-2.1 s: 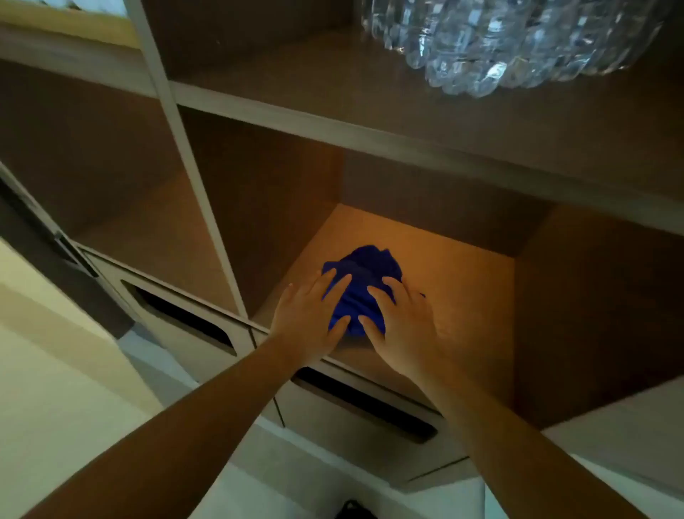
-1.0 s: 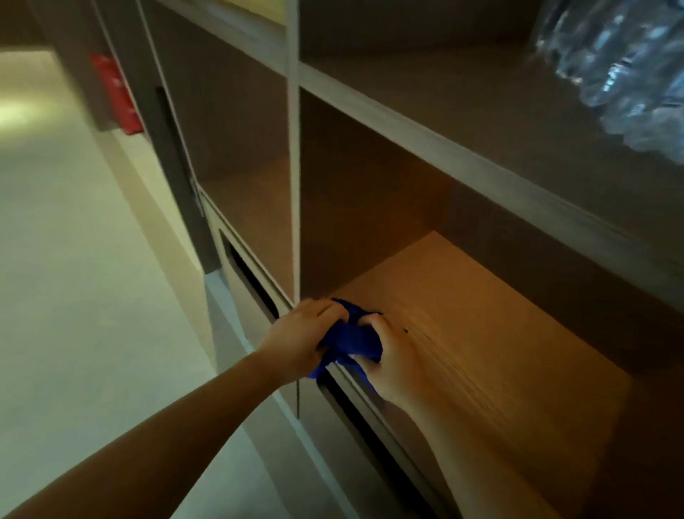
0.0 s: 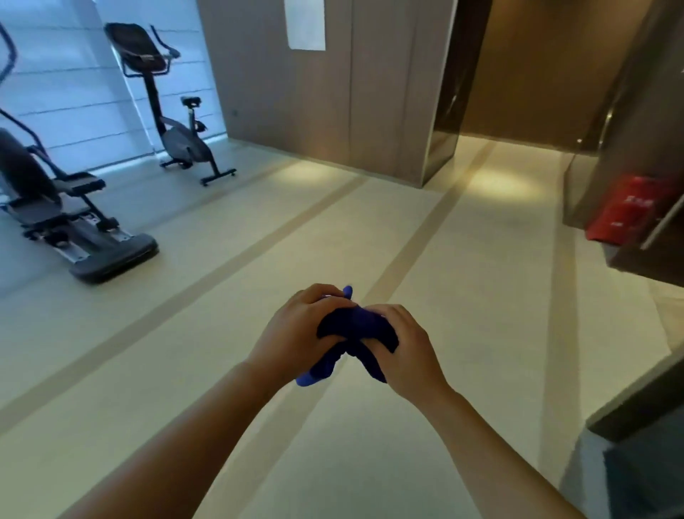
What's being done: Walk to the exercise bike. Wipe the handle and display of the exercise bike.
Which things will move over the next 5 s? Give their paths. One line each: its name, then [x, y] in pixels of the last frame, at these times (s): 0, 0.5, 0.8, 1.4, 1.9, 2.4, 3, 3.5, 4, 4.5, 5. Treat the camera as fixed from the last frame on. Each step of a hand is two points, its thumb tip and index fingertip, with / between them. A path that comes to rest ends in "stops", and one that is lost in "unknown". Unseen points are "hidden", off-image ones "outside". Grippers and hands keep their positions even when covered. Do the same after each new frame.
blue towel: [348, 334] [226, 242] [206, 183] [158, 142] [154, 111] [150, 98] [130, 84] [132, 77] [128, 73] [128, 67] [131, 60]
left hand: [344, 336]/[357, 305] [230, 228]/[230, 214] [209, 174]/[202, 167] [155, 132]/[153, 126] [156, 97]/[155, 96] [150, 93]/[146, 85] [128, 78]/[127, 75] [132, 71]/[129, 72] [129, 69]/[126, 65] [125, 63]/[125, 59] [129, 58]/[131, 54]
right hand: [364, 335]/[359, 312] [249, 234]/[245, 213] [209, 192]/[212, 170] [173, 134]/[165, 128] [164, 106]/[161, 98] [161, 91]/[156, 89] [138, 83]/[133, 78] [139, 74]/[136, 70] [133, 72]/[131, 69] [135, 65]/[130, 59] [136, 58]/[134, 55]

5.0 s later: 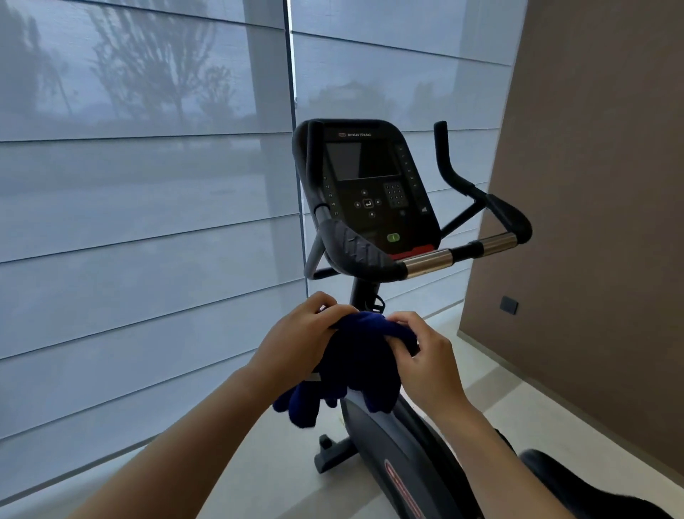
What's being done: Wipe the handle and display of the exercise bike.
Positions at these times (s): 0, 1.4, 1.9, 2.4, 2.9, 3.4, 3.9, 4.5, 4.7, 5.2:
blue towel: [355, 361] [356, 280] [362, 284] [353, 275] [354, 276] [345, 279] [361, 283] [338, 281] [353, 285] [337, 278]
left hand: [340, 328]/[357, 302] [358, 250]/[371, 238] [366, 243]/[368, 225] [349, 250]/[359, 230] [358, 237]/[371, 229] [347, 232]/[364, 236] [350, 232]/[365, 234] [349, 236]/[365, 235] [350, 235]/[366, 234] [349, 242]/[367, 231]
right hand: [386, 336]/[382, 321] [366, 250]/[373, 246] [374, 243]/[370, 239] [345, 261]/[369, 236] [366, 239]/[365, 238] [355, 238]/[372, 242] [374, 227]/[381, 232] [348, 252]/[362, 241] [366, 232]/[379, 230] [351, 242]/[355, 233]

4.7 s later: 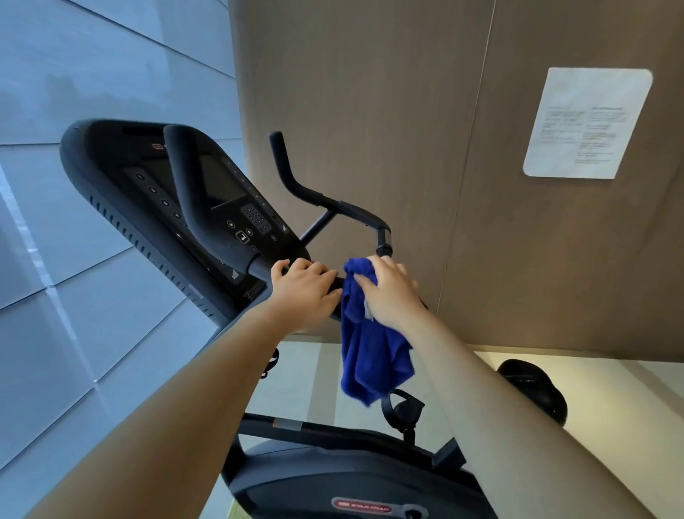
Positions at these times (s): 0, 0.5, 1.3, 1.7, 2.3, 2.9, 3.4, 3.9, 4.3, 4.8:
blue towel: [369, 337] [362, 340] [372, 336] [377, 336] [391, 332] [329, 307] [333, 319] [346, 330] [355, 340] [344, 333]
left hand: [340, 281]/[340, 273] [340, 290]/[341, 268] [330, 283]/[330, 268] [339, 290]/[330, 267] [353, 296]/[332, 266] [280, 245]/[275, 232] [347, 275]/[328, 256] [354, 282]/[341, 257] [355, 286]/[339, 267] [348, 276]/[331, 262]
right hand: [358, 269]/[359, 262] [356, 288]/[350, 275] [349, 274]/[345, 265] [358, 288]/[352, 272] [371, 286]/[363, 274] [285, 273]/[299, 217] [355, 269]/[343, 264] [357, 282]/[339, 269] [361, 279]/[343, 270] [364, 284]/[350, 266]

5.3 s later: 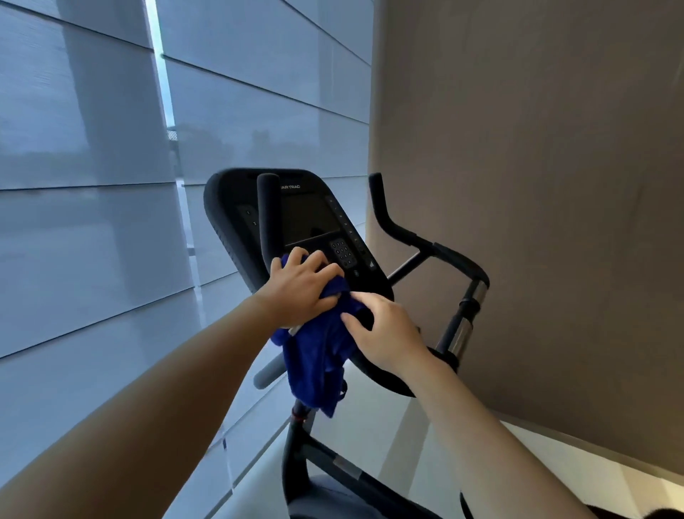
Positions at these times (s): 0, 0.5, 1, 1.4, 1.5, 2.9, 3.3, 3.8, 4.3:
blue towel: [316, 338] [264, 304] [264, 307] [261, 257] [263, 257] [273, 276] [267, 276] [295, 309] [359, 366]
left hand: [338, 296]/[341, 273] [279, 281]/[297, 242] [267, 277]/[284, 253] [271, 231]/[288, 189] [268, 232]/[288, 195] [238, 220]/[266, 168] [244, 248]/[258, 189] [283, 295]/[289, 244] [328, 309]/[344, 270]
right hand: [341, 310]/[344, 287] [263, 290]/[297, 246] [283, 286]/[286, 268] [256, 226]/[271, 172] [257, 230]/[274, 185] [262, 250]/[283, 237] [256, 252]/[285, 219] [277, 286]/[305, 259] [328, 323]/[353, 285]

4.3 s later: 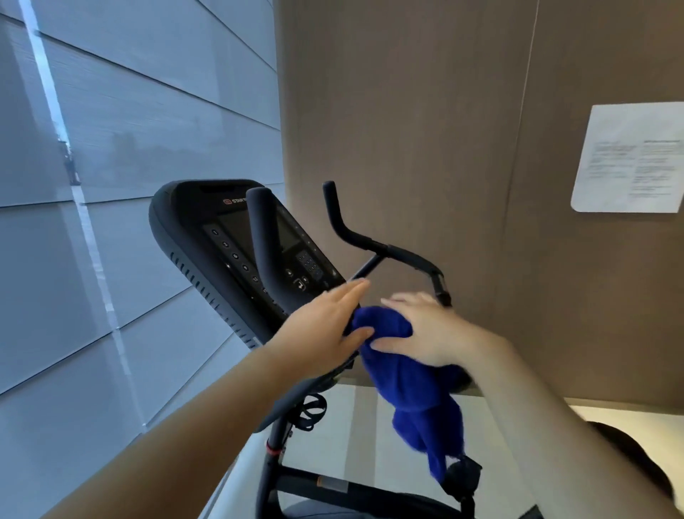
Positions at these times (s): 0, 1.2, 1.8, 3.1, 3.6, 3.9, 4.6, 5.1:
blue towel: [408, 377] [486, 379] [468, 328] [447, 339] [445, 335] [451, 336] [442, 301] [437, 296]
left hand: [373, 326]/[375, 283] [468, 349]/[449, 305] [455, 319]/[436, 285] [445, 341]/[435, 324] [445, 341]/[434, 322] [448, 339]/[437, 318] [443, 301]/[430, 287] [434, 296]/[432, 285]
right hand: [370, 340]/[374, 297] [469, 343]/[453, 324] [464, 306]/[447, 292] [435, 329]/[433, 317] [436, 328]/[435, 317] [440, 332]/[436, 316] [441, 310]/[430, 279] [432, 292]/[427, 280]

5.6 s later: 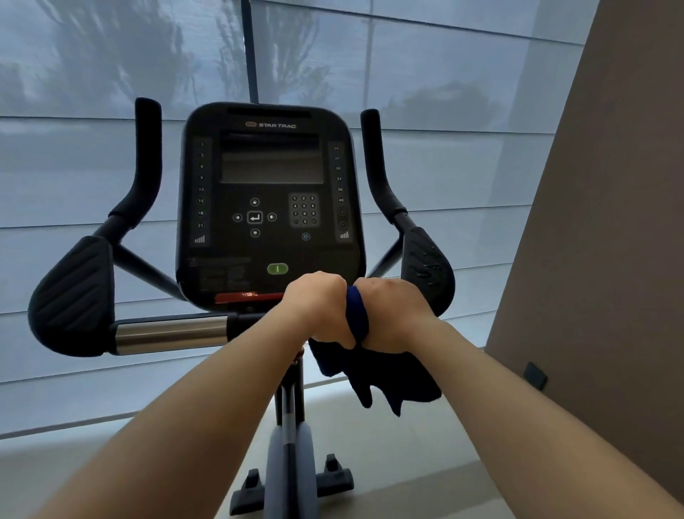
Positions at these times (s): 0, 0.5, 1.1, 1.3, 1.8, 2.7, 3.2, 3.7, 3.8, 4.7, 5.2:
blue towel: [363, 345] [356, 326] [450, 283] [438, 283] [430, 280] [437, 285] [426, 214] [386, 153] [388, 160] [392, 162] [421, 215]
left hand: [352, 341]/[340, 310] [353, 333]/[345, 298] [455, 294]/[433, 253] [445, 300]/[422, 257] [425, 243]/[418, 233] [422, 250]/[418, 226] [417, 194]/[411, 169] [381, 154]/[384, 123] [384, 161]/[387, 130] [383, 142]/[382, 113] [414, 198]/[410, 179]
right hand: [356, 326]/[360, 302] [359, 329]/[362, 302] [465, 278]/[453, 250] [454, 300]/[448, 257] [434, 238]/[416, 234] [442, 252]/[428, 237] [425, 189]/[415, 174] [393, 155]/[386, 127] [395, 163]/[386, 137] [396, 141]/[387, 123] [422, 199]/[407, 193]

